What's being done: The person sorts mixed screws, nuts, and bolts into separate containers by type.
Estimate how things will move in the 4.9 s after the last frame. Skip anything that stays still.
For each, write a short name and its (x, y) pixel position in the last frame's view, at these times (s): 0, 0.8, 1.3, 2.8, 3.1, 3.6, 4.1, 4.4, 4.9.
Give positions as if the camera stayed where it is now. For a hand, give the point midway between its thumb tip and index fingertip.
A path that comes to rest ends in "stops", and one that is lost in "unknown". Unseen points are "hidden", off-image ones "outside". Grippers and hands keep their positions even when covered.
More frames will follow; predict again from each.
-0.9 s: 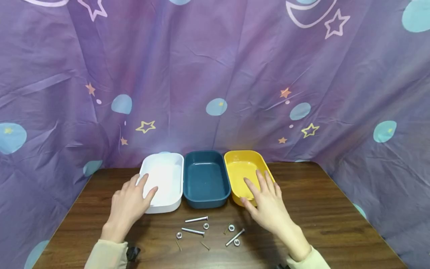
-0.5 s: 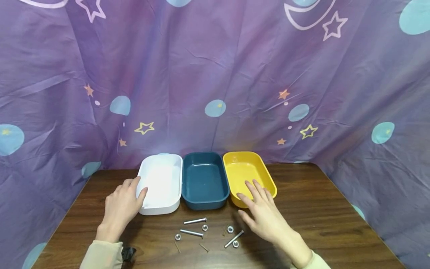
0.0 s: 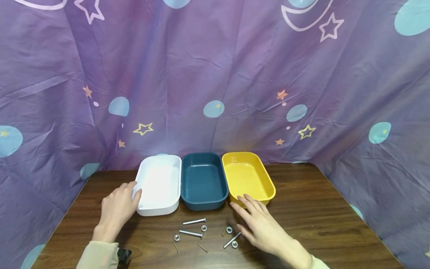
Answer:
long silver bolt: (232, 240) (232, 240) (232, 240) (232, 233) (230, 234) (221, 226) (213, 218) (209, 214) (200, 214)
right hand: (240, 212) (243, 227) (244, 227) (246, 230) (243, 230) (235, 223) (227, 216) (223, 213) (214, 211)

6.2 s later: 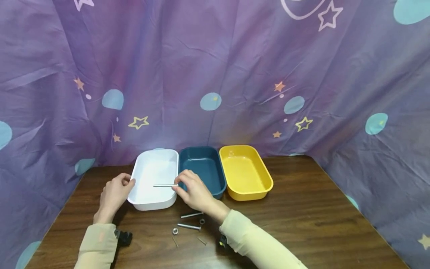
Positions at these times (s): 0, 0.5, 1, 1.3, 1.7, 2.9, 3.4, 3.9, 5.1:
long silver bolt: (166, 185) (160, 175) (154, 170) (154, 168) (154, 168) (159, 181) stops
right hand: (182, 185) (174, 176) (168, 171) (167, 169) (167, 169) (165, 167) (166, 167) (168, 168) (179, 171)

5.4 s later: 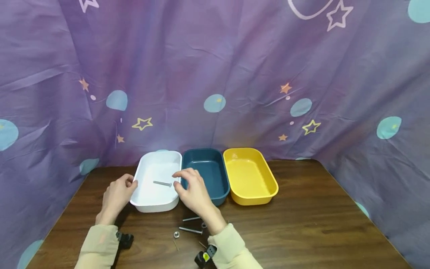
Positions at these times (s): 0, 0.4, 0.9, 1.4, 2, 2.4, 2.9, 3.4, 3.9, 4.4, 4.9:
long silver bolt: (191, 230) (191, 230) (191, 230) (191, 230) (189, 228) (187, 228) (190, 227) (189, 228) (187, 225) (184, 220) (183, 216)
right hand: (181, 178) (185, 188) (195, 201) (200, 212) (204, 228) (204, 231) (206, 230) (206, 228) (203, 225) (202, 221) (200, 217)

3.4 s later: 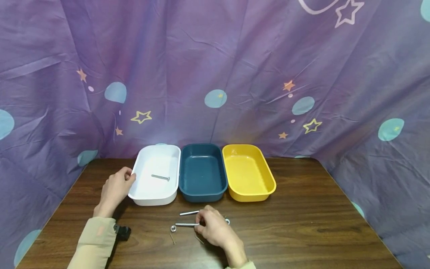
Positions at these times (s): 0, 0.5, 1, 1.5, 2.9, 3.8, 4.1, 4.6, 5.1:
long silver bolt: (187, 224) (185, 221) (183, 217) (182, 213) (168, 197) (164, 185) (161, 184) (157, 180) (154, 173)
right hand: (204, 224) (201, 221) (200, 217) (198, 213) (184, 197) (180, 186) (176, 185) (173, 181) (170, 174)

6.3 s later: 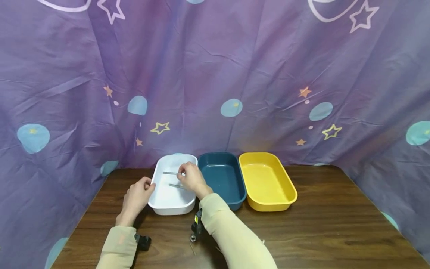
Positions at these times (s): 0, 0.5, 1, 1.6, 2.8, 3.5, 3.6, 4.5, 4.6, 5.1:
long silver bolt: (173, 173) (176, 171) (179, 176) (182, 182) stops
right hand: (187, 174) (189, 172) (187, 169) (187, 167) (214, 191) (219, 210) (222, 213) (224, 223) stops

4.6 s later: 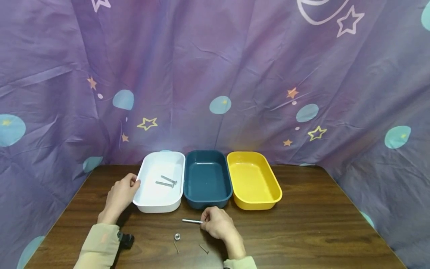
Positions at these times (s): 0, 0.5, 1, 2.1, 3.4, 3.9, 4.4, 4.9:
long silver bolt: (193, 221) (192, 224) (189, 224) (177, 218) (167, 190) (159, 185) (157, 184) (157, 180)
right hand: (210, 222) (209, 221) (205, 220) (194, 215) (183, 187) (175, 183) (172, 181) (173, 176)

